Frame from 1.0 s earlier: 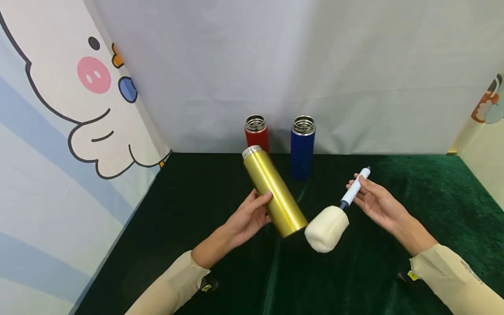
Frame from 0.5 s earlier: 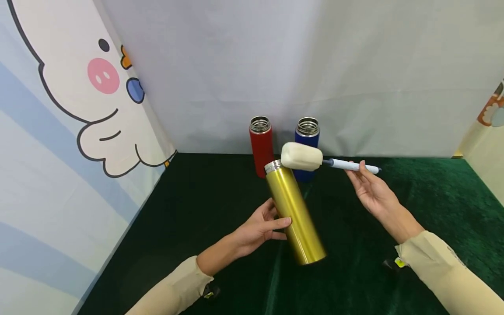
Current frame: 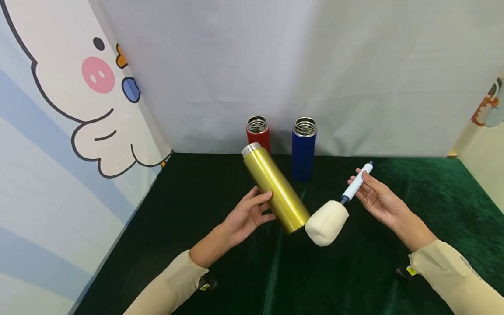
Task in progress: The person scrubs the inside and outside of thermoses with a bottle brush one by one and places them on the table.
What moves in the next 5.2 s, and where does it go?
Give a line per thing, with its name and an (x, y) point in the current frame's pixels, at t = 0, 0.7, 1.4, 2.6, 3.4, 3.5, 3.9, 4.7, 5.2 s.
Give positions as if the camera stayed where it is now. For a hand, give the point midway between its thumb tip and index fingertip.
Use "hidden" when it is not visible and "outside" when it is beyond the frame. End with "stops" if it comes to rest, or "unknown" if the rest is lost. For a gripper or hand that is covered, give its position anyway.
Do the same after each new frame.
gold thermos: (276, 188) (284, 196) (289, 200) (284, 193) (274, 186) (276, 188) (284, 196) (276, 191) (289, 208)
sponge bottle brush with light blue handle: (342, 204) (332, 182) (326, 178) (328, 187) (329, 197) (329, 196) (325, 185) (334, 198) (327, 173)
left hand: (268, 186) (275, 192) (278, 193) (273, 187) (270, 184) (271, 185) (272, 190) (270, 185) (279, 195)

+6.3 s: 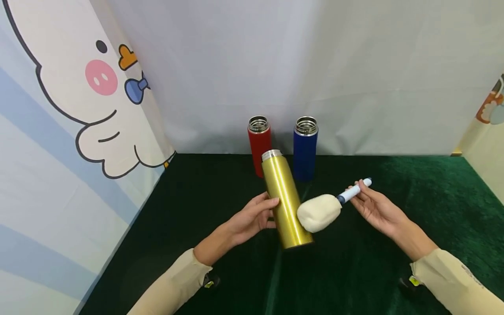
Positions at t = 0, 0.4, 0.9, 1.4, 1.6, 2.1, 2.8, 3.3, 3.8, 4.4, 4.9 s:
gold thermos: (287, 199) (292, 207) (295, 207) (286, 198) (294, 205) (280, 190) (280, 189) (280, 195) (285, 194) (288, 199) (290, 205)
sponge bottle brush with light blue handle: (337, 201) (332, 189) (330, 171) (340, 200) (324, 172) (338, 203) (341, 208) (334, 196) (329, 189) (325, 182) (322, 168)
left hand: (279, 194) (282, 195) (285, 197) (280, 191) (284, 198) (274, 185) (270, 184) (274, 191) (278, 191) stops
right hand: (350, 181) (350, 178) (351, 169) (347, 178) (346, 168) (344, 179) (344, 180) (336, 173) (345, 172) (340, 173) (341, 168)

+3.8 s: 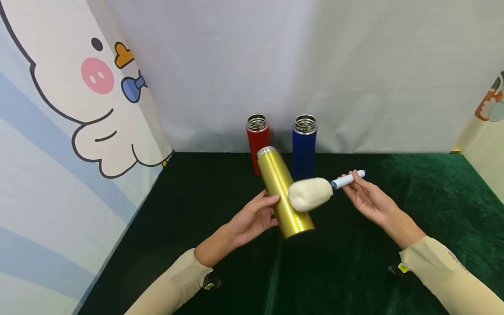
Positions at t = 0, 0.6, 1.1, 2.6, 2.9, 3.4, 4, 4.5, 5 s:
gold thermos: (284, 193) (287, 198) (289, 204) (266, 188) (266, 190) (269, 194) (270, 194) (251, 191) (229, 174)
sponge bottle brush with light blue handle: (328, 187) (324, 181) (321, 167) (330, 203) (325, 212) (324, 215) (320, 220) (357, 199) (381, 208)
left hand: (277, 190) (278, 189) (280, 190) (254, 181) (254, 180) (257, 184) (256, 183) (242, 184) (226, 172)
right hand: (344, 170) (340, 171) (340, 167) (354, 174) (348, 175) (346, 176) (346, 179) (374, 174) (385, 172)

